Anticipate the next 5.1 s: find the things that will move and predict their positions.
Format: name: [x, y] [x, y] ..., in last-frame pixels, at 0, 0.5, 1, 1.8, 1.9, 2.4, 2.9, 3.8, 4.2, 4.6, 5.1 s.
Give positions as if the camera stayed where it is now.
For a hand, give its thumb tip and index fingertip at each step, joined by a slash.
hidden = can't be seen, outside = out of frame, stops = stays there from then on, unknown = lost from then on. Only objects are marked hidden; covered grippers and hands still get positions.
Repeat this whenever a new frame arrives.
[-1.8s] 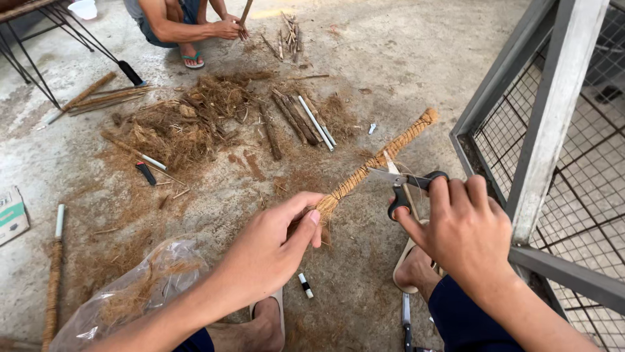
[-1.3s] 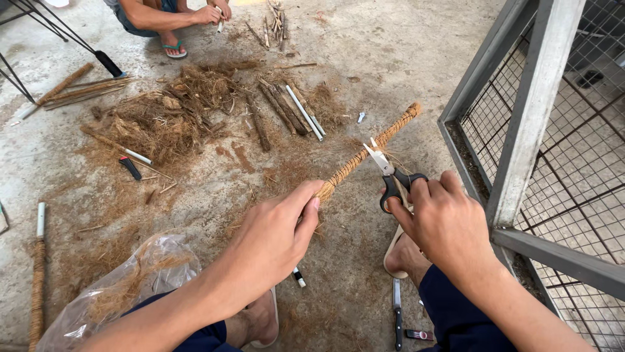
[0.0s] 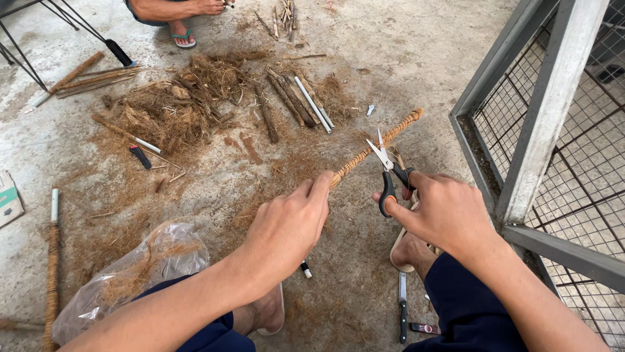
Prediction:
coconut-fiber-wrapped stick: [339, 176] [336, 172] [347, 174] [346, 170] [347, 169] [342, 172] [339, 172] [377, 224] [369, 213] [365, 192] [356, 185]
black-handled scissors: [389, 164] [385, 163] [393, 161] [390, 165] [391, 165] [386, 166] [394, 162] [473, 144] [423, 176] [404, 179] [393, 179]
left hand: [324, 200]/[325, 172] [307, 204]/[320, 166] [304, 209]/[330, 169] [311, 205]/[324, 167] [309, 204]/[327, 165] [306, 203]/[327, 167] [300, 201]/[321, 168] [388, 218]/[396, 228] [375, 213]/[385, 224] [363, 202]/[369, 213] [355, 196]/[345, 211]
right hand: [385, 202]/[416, 195] [382, 197]/[409, 196] [384, 194]/[416, 178] [382, 201]/[416, 204] [387, 201]/[418, 203] [382, 206]/[419, 205] [386, 194]/[412, 195] [431, 172]/[414, 183] [404, 202]/[450, 160] [408, 203]/[445, 172] [404, 208]/[437, 188]

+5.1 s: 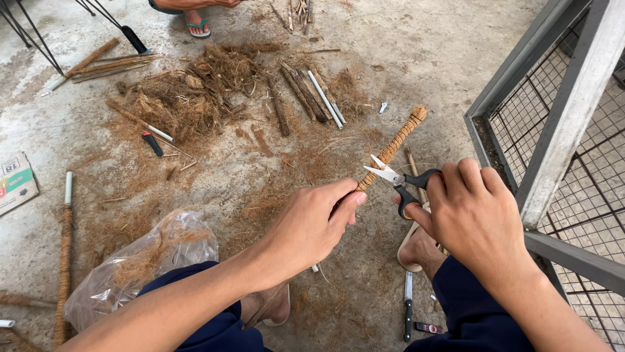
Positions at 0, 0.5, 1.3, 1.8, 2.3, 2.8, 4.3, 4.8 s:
coconut-fiber-wrapped stick: [363, 185] [359, 184] [353, 187] [345, 194] [339, 194] [335, 193] [341, 188] [335, 165]
left hand: [362, 196]/[351, 210] [357, 196]/[348, 211] [357, 198]/[350, 208] [361, 196]/[346, 197] [358, 194]/[341, 192] [354, 193]/[337, 193] [338, 188]/[339, 180] [347, 169]/[331, 175]
right hand: [409, 210]/[443, 192] [402, 210]/[440, 195] [399, 210]/[433, 198] [396, 213]/[435, 192] [399, 216]/[431, 202] [402, 212]/[426, 204] [392, 220]/[419, 217] [403, 219]/[386, 209]

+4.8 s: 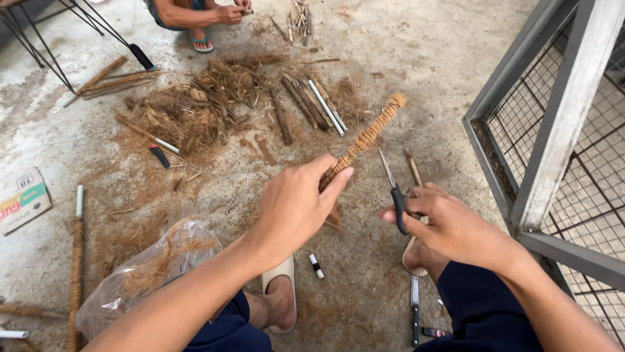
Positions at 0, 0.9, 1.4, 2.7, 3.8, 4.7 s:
coconut-fiber-wrapped stick: [334, 171] [375, 183] [393, 186] [439, 184] [385, 121] [407, 123]
black-handled scissors: [394, 189] [450, 134] [450, 113] [559, 110] [387, 175] [406, 170]
left hand: [346, 175]/[331, 181] [373, 185]/[388, 197] [429, 295]/[434, 266] [398, 149]/[395, 172] [354, 149]/[355, 172] [365, 156]/[361, 173]
right hand: [404, 222]/[387, 213] [401, 154]/[402, 153] [418, 134]/[417, 141] [502, 122]/[494, 127] [385, 210]/[385, 218] [425, 200]/[404, 218]

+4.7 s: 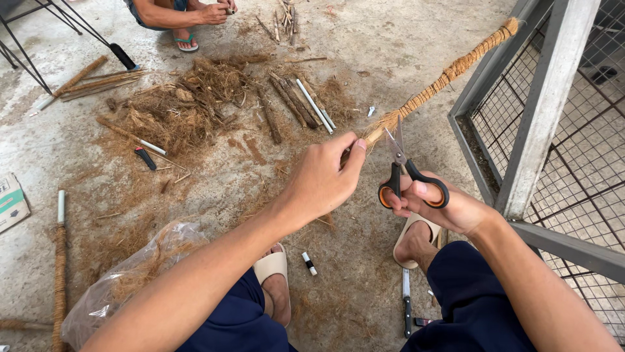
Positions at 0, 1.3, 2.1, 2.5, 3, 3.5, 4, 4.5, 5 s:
coconut-fiber-wrapped stick: [402, 112] [419, 128] [377, 111] [376, 123] [363, 147] [362, 155] [363, 156] [365, 155] [365, 139]
black-handled scissors: [401, 159] [416, 151] [404, 150] [391, 149] [379, 165] [381, 168] [380, 170] [377, 169] [390, 162]
left hand: [361, 146]/[357, 163] [376, 151]/[360, 150] [346, 142]/[345, 165] [347, 156]/[346, 170] [335, 169]/[332, 174] [322, 178]/[335, 158] [321, 174]/[336, 158] [323, 174]/[339, 156] [345, 160]/[338, 154]
right hand: [421, 187]/[399, 207] [472, 171]/[427, 209] [392, 179]/[429, 163] [388, 180]/[433, 164] [389, 193]/[411, 186] [385, 198]/[413, 195] [377, 201]/[408, 198] [379, 203]/[411, 197] [379, 192]/[425, 188]

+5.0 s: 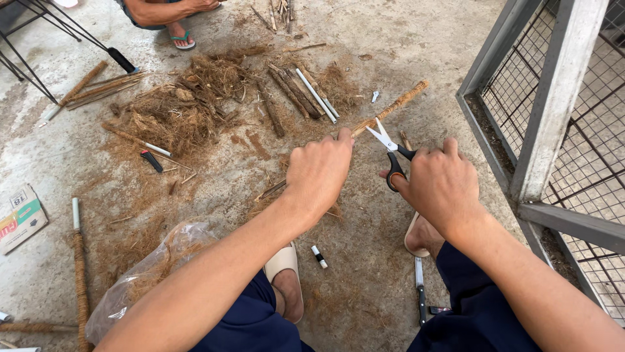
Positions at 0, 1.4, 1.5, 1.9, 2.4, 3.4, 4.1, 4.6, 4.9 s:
coconut-fiber-wrapped stick: [365, 125] [366, 123] [368, 122] [359, 99] [370, 89] [373, 99] [412, 110] [408, 103] [402, 100]
black-handled scissors: [393, 148] [390, 150] [392, 149] [388, 140] [353, 136] [398, 151] stops
left hand: [345, 148]/[337, 142] [340, 148]/[343, 148] [343, 146]/[346, 147] [364, 146]/[355, 156] [360, 140]/[355, 153] [339, 134]/[351, 139] [361, 141]/[370, 149] [358, 137]/[369, 137] [356, 138]/[368, 141]
right hand: [382, 180]/[431, 173] [393, 185]/[431, 176] [389, 183]/[431, 174] [380, 171]/[418, 170] [390, 151]/[388, 146] [389, 191]/[391, 198] [424, 169]/[403, 192] [421, 173]/[410, 191] [420, 177]/[406, 195]

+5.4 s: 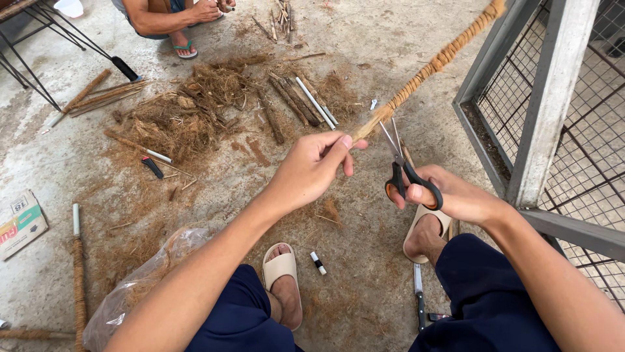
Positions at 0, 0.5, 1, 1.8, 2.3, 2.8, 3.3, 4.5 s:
coconut-fiber-wrapped stick: [396, 102] [402, 110] [398, 115] [405, 122] [376, 101] [418, 133] [357, 165] [339, 171]
black-handled scissors: [400, 160] [403, 166] [402, 174] [391, 166] [401, 152] [455, 126] [403, 151] [407, 140]
left hand: [350, 139]/[368, 147] [347, 148]/[363, 164] [344, 150]/[362, 169] [349, 155]/[358, 167] [337, 141]/[348, 154] [362, 173]/[359, 188] [359, 140]/[375, 137] [352, 141]/[368, 143]
right hand: [416, 196]/[408, 207] [418, 201]/[408, 210] [425, 211]/[413, 216] [393, 199]/[408, 212] [380, 170]/[414, 173] [410, 141]/[419, 160] [373, 183]/[380, 173] [398, 164]/[436, 149]

